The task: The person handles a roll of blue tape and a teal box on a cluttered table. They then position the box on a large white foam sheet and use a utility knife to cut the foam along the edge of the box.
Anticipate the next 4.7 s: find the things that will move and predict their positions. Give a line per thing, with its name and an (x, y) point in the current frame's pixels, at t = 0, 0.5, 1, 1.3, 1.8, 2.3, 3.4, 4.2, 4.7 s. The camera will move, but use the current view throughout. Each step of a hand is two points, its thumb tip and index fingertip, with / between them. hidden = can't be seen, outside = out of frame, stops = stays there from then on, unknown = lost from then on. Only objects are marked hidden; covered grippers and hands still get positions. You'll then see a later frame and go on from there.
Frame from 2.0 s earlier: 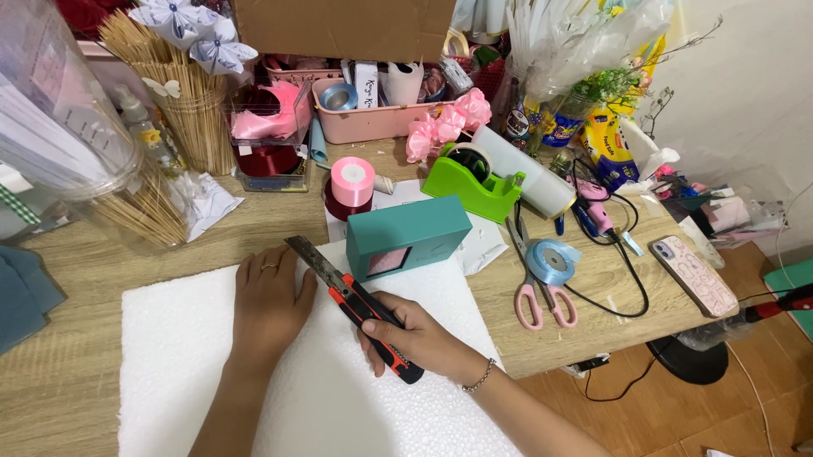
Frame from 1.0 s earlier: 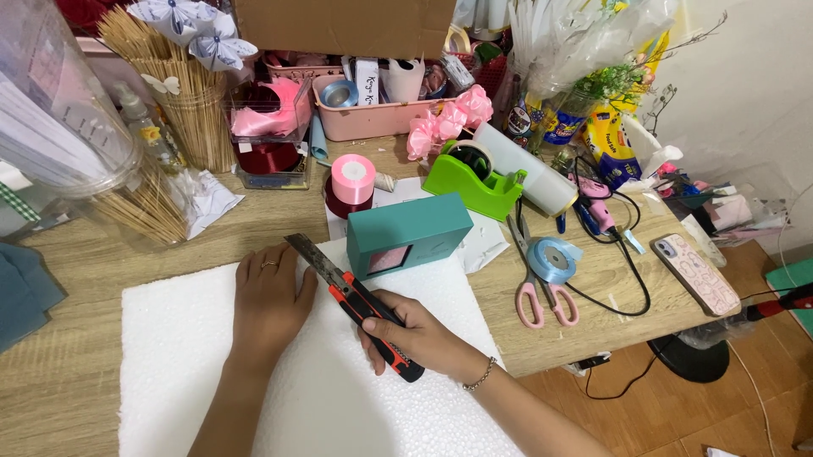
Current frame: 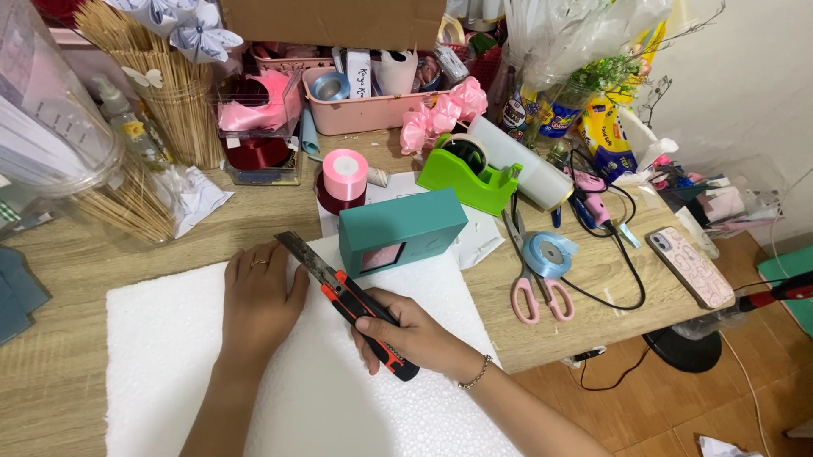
orange and black utility knife: (349, 303) (349, 304) (350, 304) (351, 304) (350, 305) (349, 305) (343, 310) (329, 292) (328, 291)
left hand: (298, 270)/(289, 250) (298, 271)/(288, 249) (300, 269)/(289, 246) (300, 269)/(288, 247) (300, 269)/(289, 246) (300, 268)/(288, 246) (310, 269)/(301, 247) stops
right hand: (355, 321)/(358, 332) (355, 322)/(358, 332) (358, 322)/(359, 333) (359, 322)/(359, 332) (358, 322)/(359, 333) (356, 324)/(359, 334) (357, 359)/(339, 289) (342, 350)/(327, 278) (341, 345)/(328, 275)

